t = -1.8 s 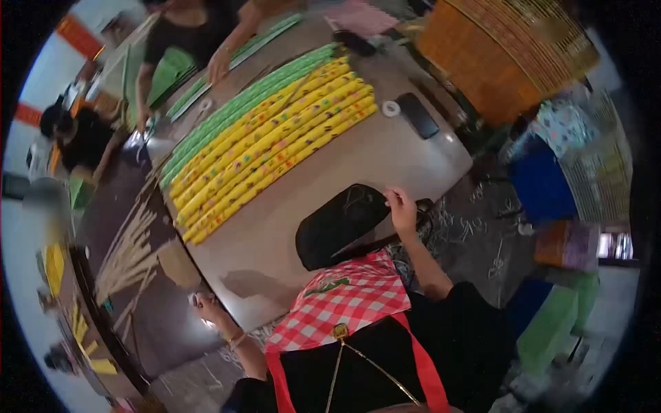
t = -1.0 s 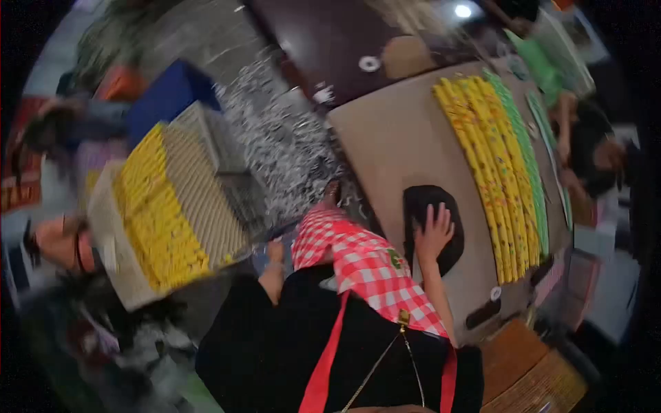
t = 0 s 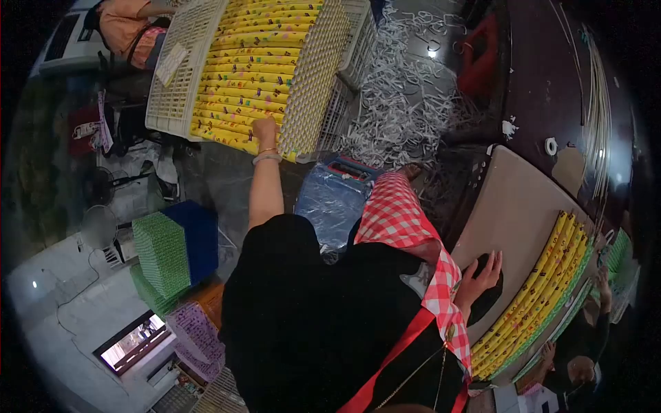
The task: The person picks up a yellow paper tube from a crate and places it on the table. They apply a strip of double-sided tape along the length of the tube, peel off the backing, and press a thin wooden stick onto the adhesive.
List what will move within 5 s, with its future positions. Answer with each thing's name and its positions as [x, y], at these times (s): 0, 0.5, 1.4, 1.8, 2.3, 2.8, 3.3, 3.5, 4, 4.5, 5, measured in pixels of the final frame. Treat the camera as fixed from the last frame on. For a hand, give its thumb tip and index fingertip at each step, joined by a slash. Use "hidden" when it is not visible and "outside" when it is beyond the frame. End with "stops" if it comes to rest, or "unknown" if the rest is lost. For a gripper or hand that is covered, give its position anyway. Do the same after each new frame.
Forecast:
yellow patterned paper tube: [236, 135] [234, 137] [262, 124] [345, 143] [523, 213] [534, 284] [492, 317] [484, 317] [484, 308] [476, 302] [468, 303]
left hand: [272, 116]/[276, 124] [290, 111]/[300, 113] [291, 127]/[296, 126] [430, 162]/[430, 158] [544, 293]/[548, 282] [470, 358]/[479, 351] [454, 343]/[456, 346] [504, 300]/[510, 311] [508, 285]/[512, 291] [498, 279]/[505, 290] [493, 282]/[497, 294]
right hand: [480, 261]/[495, 252] [481, 258]/[495, 249] [483, 252]/[498, 242] [504, 252]/[522, 244] [531, 326]/[545, 328] [510, 311]/[521, 319] [470, 343]/[477, 347] [461, 339]/[468, 341] [460, 336]/[470, 341] [452, 334]/[460, 338] [442, 339]/[452, 341]

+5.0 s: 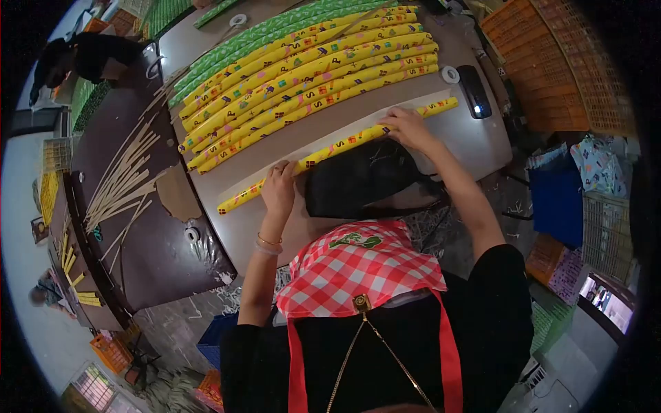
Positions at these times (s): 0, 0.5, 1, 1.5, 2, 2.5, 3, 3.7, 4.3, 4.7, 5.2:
yellow patterned paper tube: [341, 146] [342, 147] [347, 147] [340, 149] [312, 165] stops
white double-sided tape roll: [450, 74] [450, 74] [447, 77] [408, 92] [326, 157] [307, 211] [303, 222] [255, 171] [252, 174] stops
left hand: [292, 178]/[293, 162] [293, 180]/[295, 166] [293, 180]/[294, 166] [297, 180]/[295, 166] [314, 167]/[309, 157] [282, 215]/[285, 214] [264, 247]/[266, 243] [218, 200]/[217, 200] stops
right hand: [392, 136]/[383, 123] [392, 132]/[385, 121] [453, 89]/[451, 79] [418, 97]/[410, 94] [329, 170]/[332, 160] [301, 199]/[300, 212] [299, 223]/[307, 222] [247, 175]/[257, 171] [244, 178]/[254, 173] stops

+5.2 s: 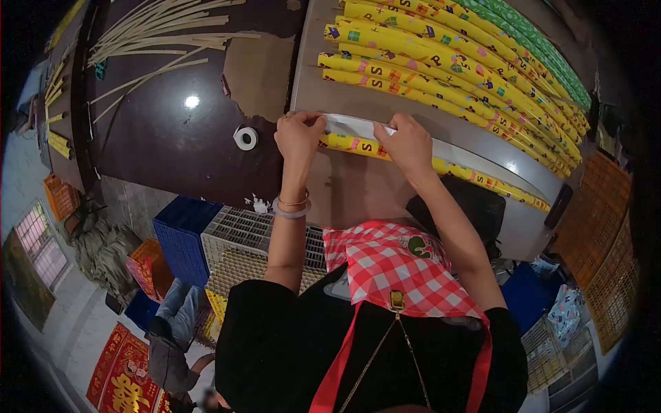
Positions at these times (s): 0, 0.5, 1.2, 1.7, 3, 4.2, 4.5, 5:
white double-sided tape roll: [390, 131] [386, 128] [380, 126] [378, 124] hidden [391, 125] [447, 147] [484, 164]
left hand: [320, 118]/[316, 117] [322, 118]/[316, 117] [322, 116]/[313, 116] [323, 117]/[318, 116] [344, 115]/[335, 110] [361, 115]/[354, 106] [357, 115]/[354, 106] [361, 121]/[353, 113]
right hand: [378, 125]/[395, 130] [377, 124]/[391, 125] [376, 123]/[389, 122] [383, 118]/[386, 117] [380, 116]/[384, 116] [376, 130]/[404, 127] [433, 147]/[452, 147] [474, 162]/[482, 165]

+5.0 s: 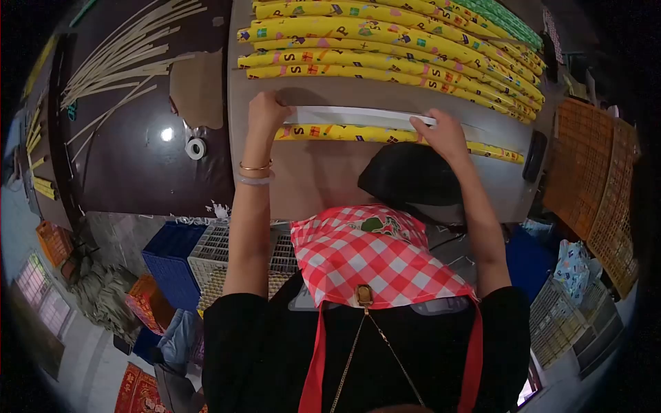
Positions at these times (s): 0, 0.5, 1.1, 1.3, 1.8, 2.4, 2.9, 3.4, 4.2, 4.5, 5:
white double-sided tape roll: [427, 121] [418, 122] [415, 120] [416, 120] [413, 118] [410, 117] [408, 115] [407, 114] [396, 114] [392, 114] [404, 118]
left hand: [292, 111]/[284, 106] [293, 111]/[282, 108] [293, 111]/[283, 107] [293, 111]/[283, 107] [293, 112]/[283, 108] [291, 109]/[281, 108] [318, 106]/[305, 104] [307, 111]/[296, 105] [284, 92]/[283, 88] [385, 104]/[376, 99] [392, 112]/[383, 104]
right hand: [413, 120]/[427, 123] [410, 121]/[423, 119] [408, 121]/[419, 114] [408, 119]/[419, 115] [407, 120]/[417, 113] [406, 120]/[415, 112] [403, 116]/[413, 111] [403, 116]/[412, 110] [402, 111]/[406, 108] [400, 114]/[407, 109] [401, 122]/[414, 115]

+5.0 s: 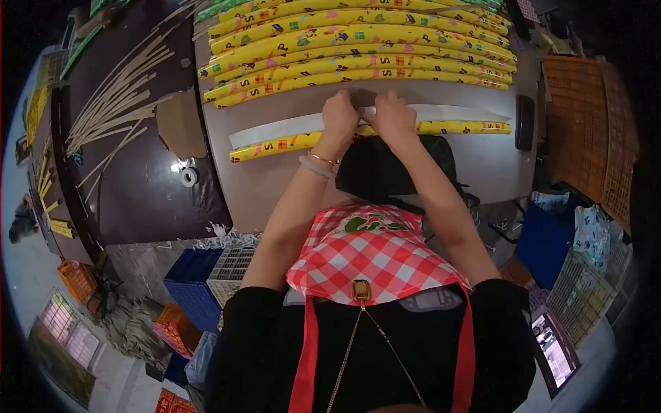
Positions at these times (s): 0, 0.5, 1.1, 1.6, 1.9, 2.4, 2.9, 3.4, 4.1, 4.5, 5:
white double-sided tape roll: [372, 112] [441, 115] [467, 115] [462, 115] [460, 114] [456, 113] [446, 106] hidden hidden [432, 105] [481, 115]
left hand: [359, 108]/[349, 103] [358, 110]/[347, 107] [356, 111]/[344, 111] [356, 114]/[345, 111] [355, 111]/[344, 110] [358, 114]/[346, 112] [353, 107]/[342, 106] [348, 97]/[334, 97] [420, 102]/[413, 96] [422, 103]/[414, 97] [419, 105]/[410, 103]
right hand: [370, 116]/[382, 107] [430, 119]/[442, 116] [458, 116]/[468, 116] [453, 113]/[465, 112] [452, 113]/[464, 111] [449, 113]/[461, 110] [442, 108]/[450, 106] [422, 99]/[428, 96] [434, 104]/[437, 102] [435, 109]/[442, 105] [474, 119]/[483, 114]

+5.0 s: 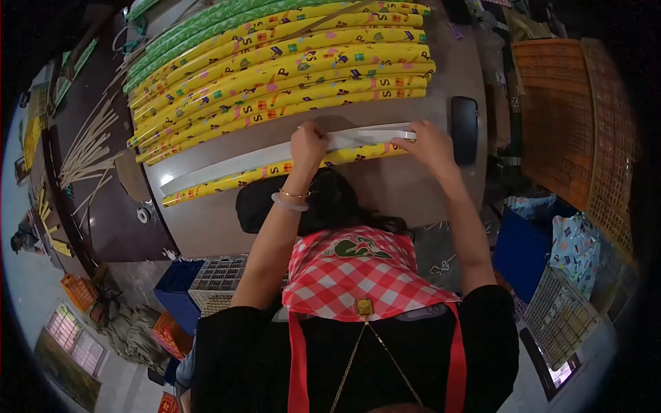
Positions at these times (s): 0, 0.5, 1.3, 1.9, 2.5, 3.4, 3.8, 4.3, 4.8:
white double-sided tape roll: [408, 135] [423, 131] [413, 127] [410, 126] [409, 126] [409, 126] [410, 126] [421, 131] [442, 130]
left hand: [329, 135]/[319, 135] [330, 137]/[319, 135] [327, 137]/[318, 135] [329, 137]/[318, 135] [339, 135]/[328, 135] [311, 141]/[297, 142] [390, 128]/[380, 124] [397, 126]/[388, 124] [400, 126]/[388, 125]
right hand: [396, 142]/[413, 133] [413, 131]/[427, 128] [408, 128]/[419, 123] [404, 128]/[414, 124] [403, 127]/[414, 122] [403, 128]/[414, 120] [407, 130]/[416, 123] [416, 136]/[430, 129] [435, 130]/[447, 128]

